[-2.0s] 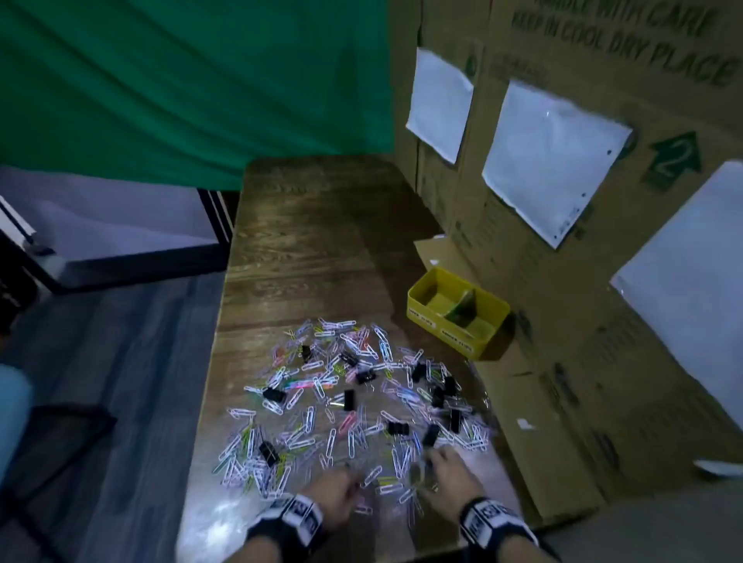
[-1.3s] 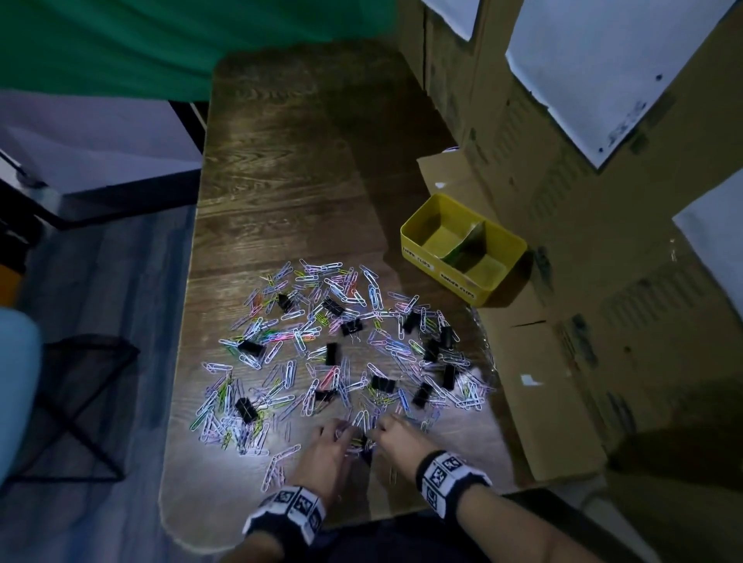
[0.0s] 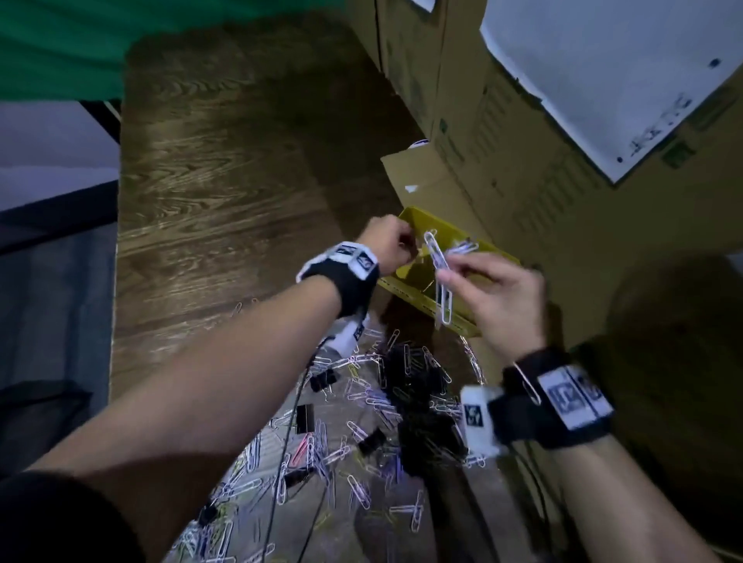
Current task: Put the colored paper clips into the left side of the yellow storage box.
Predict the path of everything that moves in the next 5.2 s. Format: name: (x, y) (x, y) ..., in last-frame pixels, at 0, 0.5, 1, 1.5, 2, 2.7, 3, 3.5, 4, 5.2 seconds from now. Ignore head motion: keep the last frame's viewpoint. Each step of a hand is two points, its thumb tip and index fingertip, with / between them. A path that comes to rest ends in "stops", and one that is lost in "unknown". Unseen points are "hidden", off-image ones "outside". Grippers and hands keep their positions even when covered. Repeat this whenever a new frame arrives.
bunch of colored paper clips: (442, 272) (415, 277) (415, 277) (415, 277) (415, 277) (415, 277) (415, 277) (415, 277) (415, 277) hidden
bunch of colored paper clips: hidden hidden hidden hidden hidden hidden hidden (385, 476) (394, 439) hidden
bunch of colored paper clips: hidden hidden hidden hidden hidden hidden (437, 465) (452, 438) (466, 368) (422, 281)
black binder clip: (444, 432) (444, 432) (444, 432) (438, 409) (432, 402) (432, 402) (432, 402) (432, 402) hidden hidden
left hand: (412, 252)/(412, 248) (379, 324)/(394, 323) (422, 473)/(432, 439) (379, 444)/(385, 400) (394, 532)/(410, 496) (405, 487)/(412, 454) (389, 480)/(392, 462) (391, 479)/(399, 466) (385, 457)/(393, 434) (413, 407)/(410, 360)
right hand: (438, 275)/(445, 250) (406, 257)/(403, 248) (441, 415)/(439, 399) (440, 419)/(426, 405) (452, 464)/(462, 413) (439, 489)/(419, 429) (436, 474)/(425, 444) (435, 447)/(434, 423) (456, 377)/(463, 354) (400, 289)/(396, 273)

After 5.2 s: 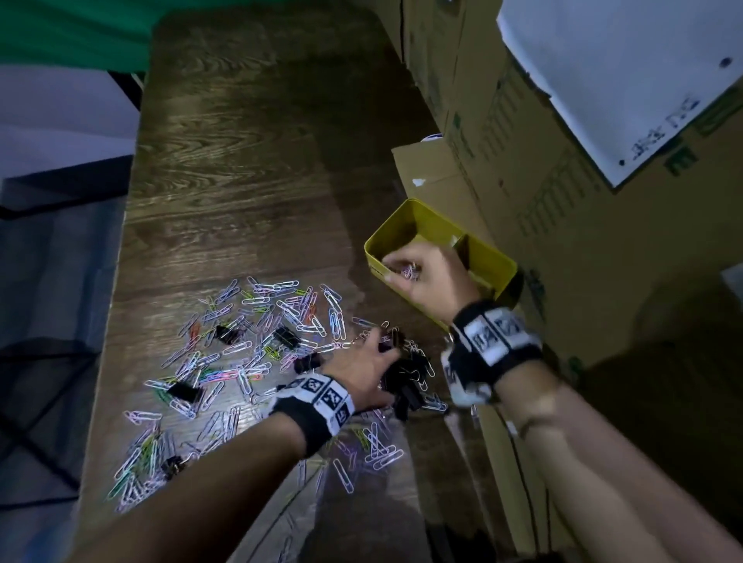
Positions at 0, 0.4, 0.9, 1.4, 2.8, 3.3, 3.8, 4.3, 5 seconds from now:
bunch of colored paper clips: hidden hidden hidden hidden hidden (388, 397) (372, 354) (399, 236) hidden
bunch of colored paper clips: hidden hidden hidden hidden hidden (410, 402) (421, 360) (426, 213) hidden
black binder clip: hidden (411, 395) (396, 397) (387, 394) (500, 373) stops
black binder clip: hidden (421, 370) (395, 378) hidden (488, 343) stops
black binder clip: hidden (385, 344) (362, 359) hidden (310, 295) stops
black binder clip: hidden (391, 375) (364, 370) (324, 314) stops
left hand: (391, 399)/(395, 353) (385, 397)/(387, 362) (368, 385)/(364, 347) (324, 334)/(318, 298) (395, 411)/(402, 374) (385, 401)/(389, 387) (374, 359)/(375, 347) (396, 236)/(398, 231) (348, 443)/(346, 431)
right hand: (387, 278)/(385, 263) (399, 415)/(405, 378) (389, 410)/(391, 362) (376, 416)/(383, 387) (415, 425)/(436, 376) (419, 405)/(416, 401) (418, 368)/(418, 372) (416, 218)/(419, 219) (365, 354)/(364, 332)

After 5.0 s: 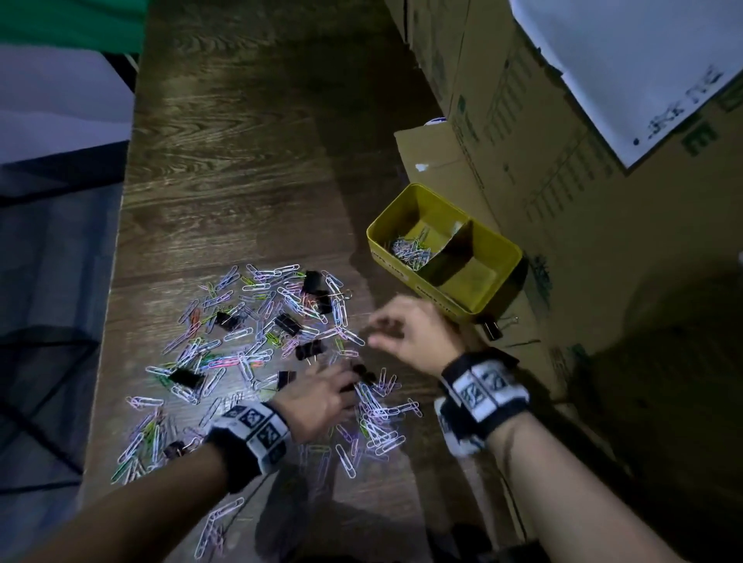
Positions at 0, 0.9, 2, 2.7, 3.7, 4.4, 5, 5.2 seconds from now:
bunch of colored paper clips: hidden hidden (420, 329) (414, 211) hidden hidden hidden hidden
bunch of colored paper clips: hidden hidden hidden hidden hidden (345, 421) (363, 332) (395, 240)
bunch of colored paper clips: hidden hidden hidden hidden hidden (368, 427) (409, 361) (421, 301)
left hand: (350, 429)/(349, 417) (363, 410)/(376, 371) (375, 298)/(370, 302) (381, 263)/(392, 262) (343, 467)/(352, 452) (344, 423)/(353, 411) (367, 340)/(371, 328) (398, 245)/(401, 236)
right hand: (367, 340)/(367, 319) (406, 414)/(384, 385) (426, 340)/(431, 322) (415, 214)/(421, 203) (376, 460)/(365, 413) (382, 430)/(376, 422) (400, 364)/(400, 359) (409, 305)/(412, 298)

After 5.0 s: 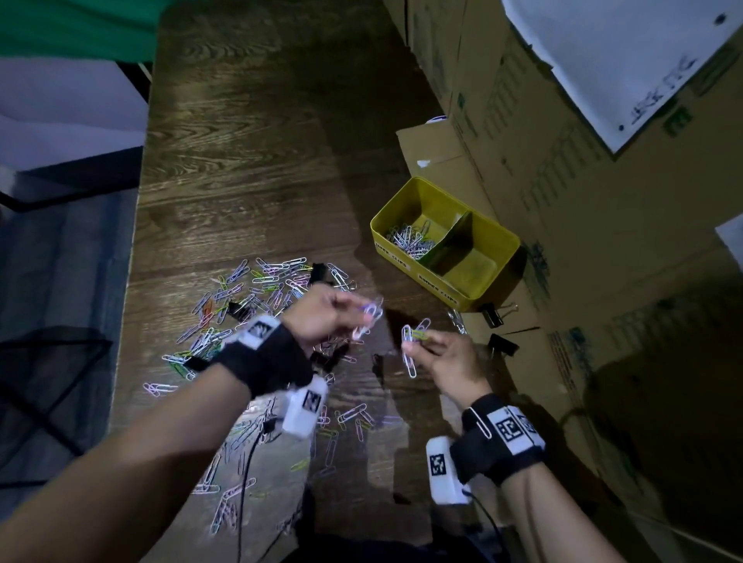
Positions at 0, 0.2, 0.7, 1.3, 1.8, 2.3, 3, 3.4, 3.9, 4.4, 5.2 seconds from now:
bunch of colored paper clips: (368, 317) (398, 229) hidden hidden hidden hidden hidden hidden hidden hidden hidden
bunch of colored paper clips: (412, 345) (422, 286) (423, 206) hidden hidden hidden hidden hidden hidden hidden hidden
bunch of colored paper clips: hidden hidden hidden hidden hidden hidden hidden (320, 427) (307, 410) (388, 239) hidden
bunch of colored paper clips: hidden hidden hidden hidden hidden hidden hidden (343, 425) (377, 411) (394, 326) hidden
left hand: (372, 324)/(375, 313) (400, 234)/(403, 225) (414, 276)/(397, 281) (306, 443)/(313, 455) (308, 506)/(320, 528) (299, 425)/(297, 432) (329, 446)/(332, 409) (321, 438)/(326, 421) (309, 419)/(311, 403) (387, 248)/(386, 235) (322, 414)/(322, 420)
right hand: (403, 347)/(404, 343) (411, 290)/(414, 283) (416, 204)/(423, 214) (362, 345)/(357, 339) (362, 448)/(364, 393) (341, 475)/(347, 398) (358, 440)/(343, 410) (353, 427)/(353, 425) (369, 409)/(368, 395) (386, 317)/(390, 299) (354, 328)/(352, 316)

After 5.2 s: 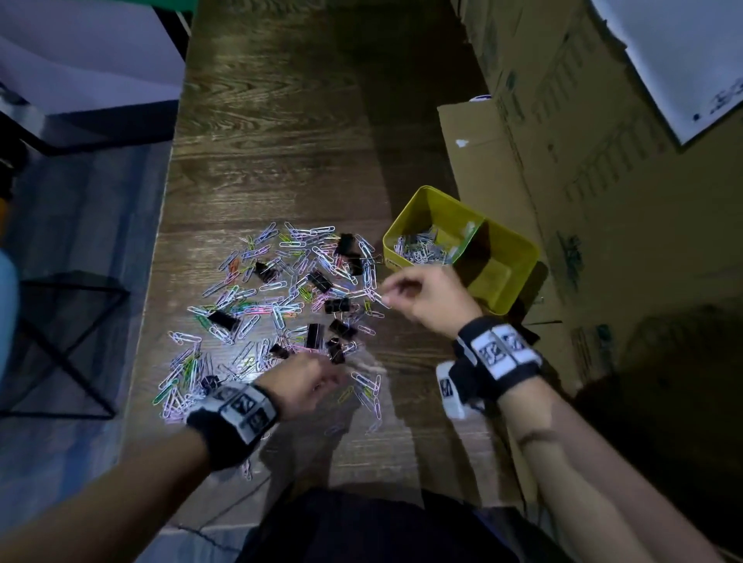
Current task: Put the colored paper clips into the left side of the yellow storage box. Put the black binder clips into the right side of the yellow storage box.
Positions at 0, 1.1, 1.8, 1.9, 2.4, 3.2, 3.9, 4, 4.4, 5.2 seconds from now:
small bunch of paper clips: hidden hidden hidden hidden (354, 409) (344, 388) (429, 238) (425, 239) hidden hidden
small bunch of paper clips: hidden (375, 398) (368, 407) (367, 408) (367, 407) (376, 400) (450, 219) (439, 222) hidden hidden
black binder clip: (210, 384) (210, 384) (210, 384) (210, 384) (210, 384) (210, 384) hidden hidden hidden (191, 363)
left hand: (341, 379)/(339, 384) (349, 427)/(354, 416) (351, 427)/(354, 419) (350, 428)/(353, 421) (346, 430)/(344, 422) (342, 395)/(339, 398) (430, 234)/(429, 230) (422, 233)/(424, 231) (314, 307)/(320, 308) (194, 375)/(194, 348)
right hand: (383, 298)/(382, 287) (381, 407)/(370, 398) (388, 411)/(375, 394) (386, 409)/(376, 393) (398, 409)/(381, 391) (386, 403)/(379, 403) (450, 225)/(448, 224) (443, 226)/(443, 222) (390, 270)/(380, 262) (207, 471)/(205, 470)

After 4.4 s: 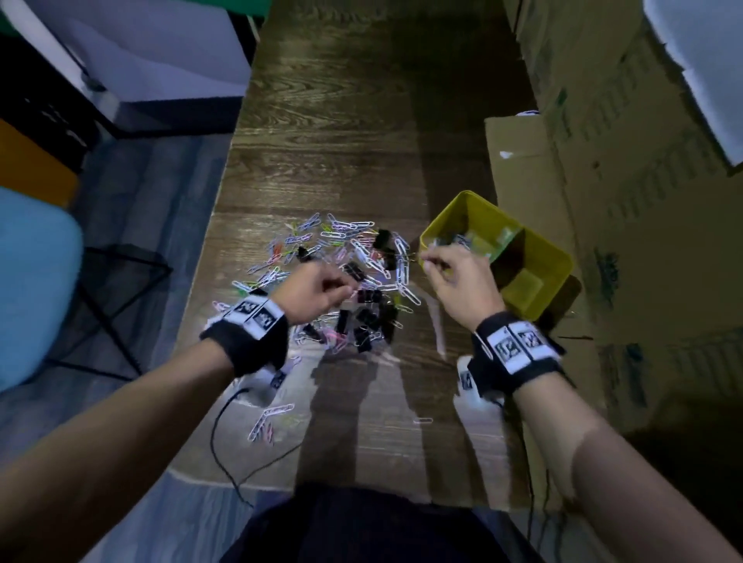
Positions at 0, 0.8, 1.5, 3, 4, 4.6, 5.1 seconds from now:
bunch of colored paper clips: hidden hidden hidden (302, 392) (454, 234) hidden hidden
bunch of colored paper clips: hidden hidden hidden (336, 396) (453, 286) (460, 226) hidden
black binder clip: hidden (230, 331) (229, 286) stops
left hand: (352, 291)/(357, 293) (234, 341)/(236, 317) (243, 360)/(238, 327) (292, 389)/(304, 381) (438, 231)/(444, 224) (393, 271)/(403, 271) (320, 419)/(327, 378)
right hand: (428, 264)/(419, 256) (236, 430)/(234, 429) (322, 398)/(375, 390) (340, 398)/(343, 381) (452, 320)/(467, 288) (460, 240)/(465, 226) (337, 400)/(343, 358)

